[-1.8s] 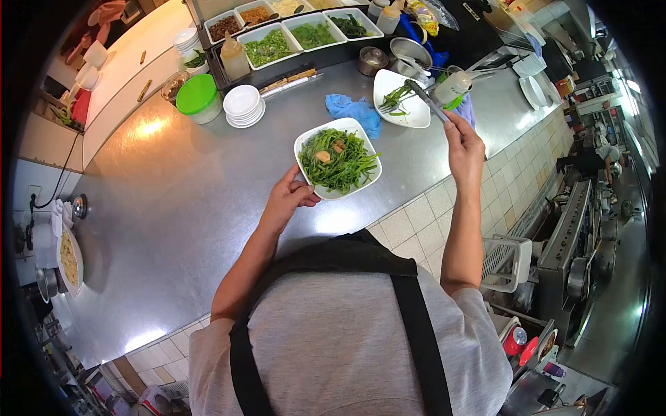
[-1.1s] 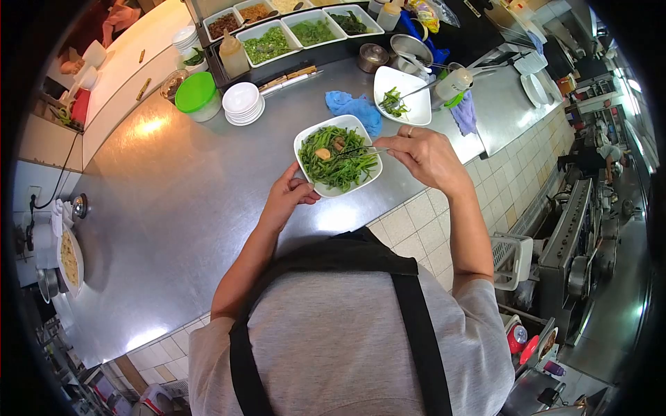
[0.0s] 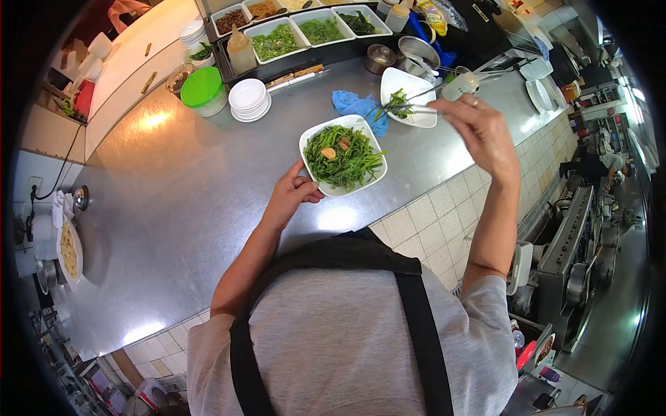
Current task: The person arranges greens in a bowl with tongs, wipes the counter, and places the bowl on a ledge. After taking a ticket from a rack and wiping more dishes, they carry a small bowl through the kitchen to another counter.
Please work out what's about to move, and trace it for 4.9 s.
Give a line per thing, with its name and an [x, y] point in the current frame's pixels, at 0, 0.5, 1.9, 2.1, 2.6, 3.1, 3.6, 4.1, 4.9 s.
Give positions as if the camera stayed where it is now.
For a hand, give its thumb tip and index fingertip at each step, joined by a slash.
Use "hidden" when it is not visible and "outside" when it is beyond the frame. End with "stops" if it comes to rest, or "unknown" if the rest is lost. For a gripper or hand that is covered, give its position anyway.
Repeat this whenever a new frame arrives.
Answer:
metal tongs: [414, 108] [416, 126] [436, 102] [419, 118] [427, 127] [431, 121] [426, 135] [427, 137] [400, 161]
right hand: [448, 120]/[436, 104] [440, 137]/[434, 126] [460, 118]/[456, 107] [432, 129]/[431, 121] [440, 141]/[440, 129] [441, 139]/[444, 129] [436, 153]/[438, 141] [439, 154]/[440, 140] [425, 174]/[419, 160]

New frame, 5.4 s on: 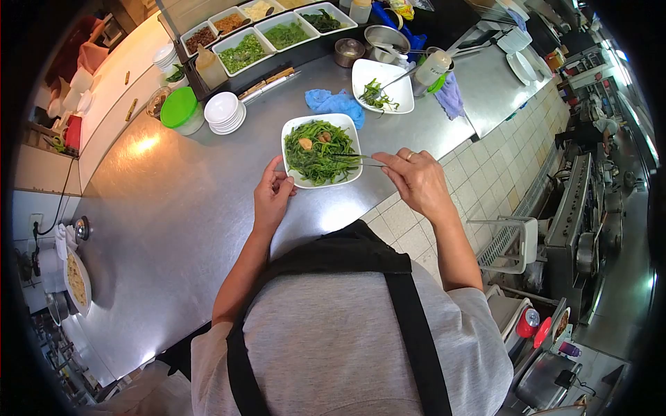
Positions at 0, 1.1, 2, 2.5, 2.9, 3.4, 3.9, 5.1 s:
metal tongs: [358, 160] [350, 168] [345, 168] [348, 165] [343, 169] [344, 168] [351, 161] [386, 120]
right hand: [388, 171]/[379, 160] [376, 173]/[368, 164] [369, 174]/[363, 166] [376, 172]/[370, 163] [368, 172]/[362, 164] [368, 173]/[362, 164] [378, 165]/[370, 157] [417, 132]/[413, 120]

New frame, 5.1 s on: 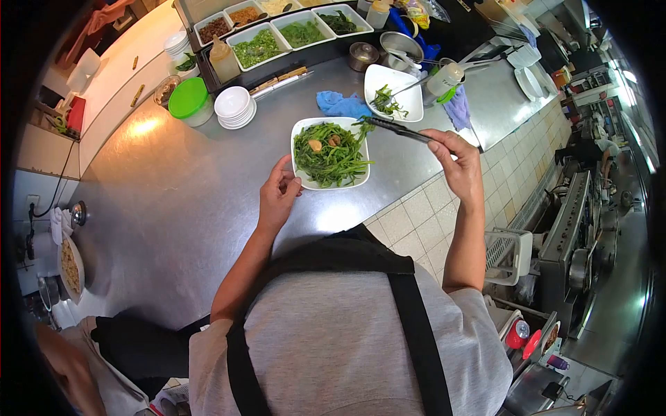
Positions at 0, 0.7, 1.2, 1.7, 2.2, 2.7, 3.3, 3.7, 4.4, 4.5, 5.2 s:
metal tongs: [400, 129] [403, 122] [357, 165] [355, 162] [382, 145] [396, 129] [369, 144] [374, 154] [380, 145] [371, 148] [374, 152]
right hand: [429, 144]/[426, 132] [421, 134]/[418, 124] [384, 169]/[373, 157] [381, 162]/[370, 154] [410, 151]/[403, 139] [426, 141]/[421, 130] [396, 154]/[389, 144] [397, 161]/[391, 151] [404, 154]/[398, 143] [398, 157]/[392, 146] [398, 160]/[394, 152]

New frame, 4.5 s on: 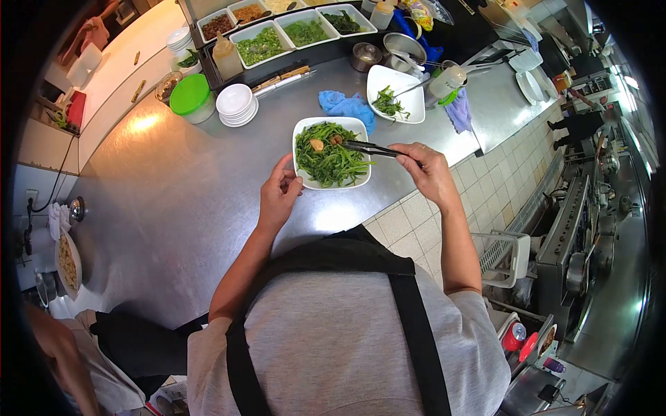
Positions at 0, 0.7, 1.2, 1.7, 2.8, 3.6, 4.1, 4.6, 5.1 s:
metal tongs: [374, 149] [376, 153] [377, 154] [373, 159] [383, 155] [417, 120] [361, 170] [355, 171] [364, 155]
left hand: [299, 179]/[292, 155] [300, 179]/[292, 156] [300, 179]/[292, 155] [299, 179]/[292, 156] [300, 179]/[292, 154] [300, 179]/[292, 155] [300, 179]/[292, 155] [309, 182]/[298, 164] [295, 158]/[293, 138]
right hand: [400, 158]/[394, 147] [400, 161]/[396, 153] [398, 163]/[395, 155] [398, 172]/[394, 161] [404, 167]/[401, 158] [431, 134]/[430, 123] [389, 176]/[381, 165] [375, 185]/[366, 171] [389, 165]/[384, 156]

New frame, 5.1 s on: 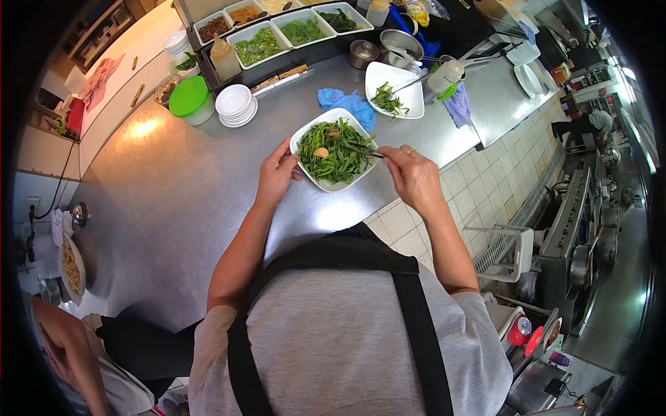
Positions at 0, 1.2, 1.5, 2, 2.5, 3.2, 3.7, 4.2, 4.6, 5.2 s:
metal tongs: [364, 151] [349, 161] [369, 137] [346, 135] [369, 135] [349, 162] [349, 164] [365, 145] [352, 168] [361, 141]
golden garlic slice: [322, 153] [326, 157] [345, 132] [348, 128] stops
left hand: [295, 156]/[293, 137] [300, 169]/[296, 153] [300, 169]/[296, 154] [300, 170]/[296, 153] [301, 171]/[297, 154] stops
right hand: [389, 161]/[384, 151] [374, 170]/[368, 157] [388, 148]/[385, 135] [375, 141]/[368, 130] [395, 149]/[390, 135] [367, 169]/[361, 157] [367, 169]/[361, 158] [392, 153]/[387, 141] [378, 172]/[365, 163] [388, 148]/[382, 135]

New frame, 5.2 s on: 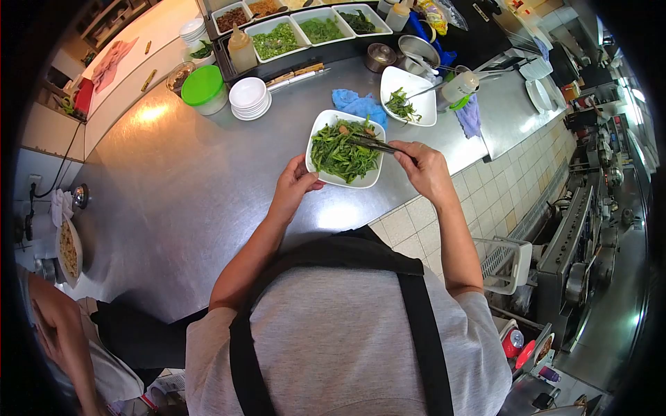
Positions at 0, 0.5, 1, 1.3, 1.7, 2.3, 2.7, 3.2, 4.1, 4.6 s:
metal tongs: [375, 145] [355, 171] [386, 166] [393, 162] [390, 167] [432, 141] [443, 101] [400, 165] [432, 115] [388, 154]
left hand: [314, 173]/[311, 155] [319, 179]/[318, 163] [321, 180]/[318, 163] [321, 180]/[318, 163] [322, 180]/[320, 164] [322, 181]/[318, 163] [322, 181]/[319, 163] [322, 180]/[318, 163] [321, 181]/[318, 162] [330, 183]/[325, 165]
right hand: [401, 154]/[395, 141] [379, 180]/[367, 166] [409, 178]/[407, 167] [413, 176]/[411, 167] [408, 182]/[406, 170] [458, 163]/[457, 150] [457, 125]/[458, 116] [425, 175]/[421, 165] [452, 133]/[452, 124] [403, 165]/[396, 147]

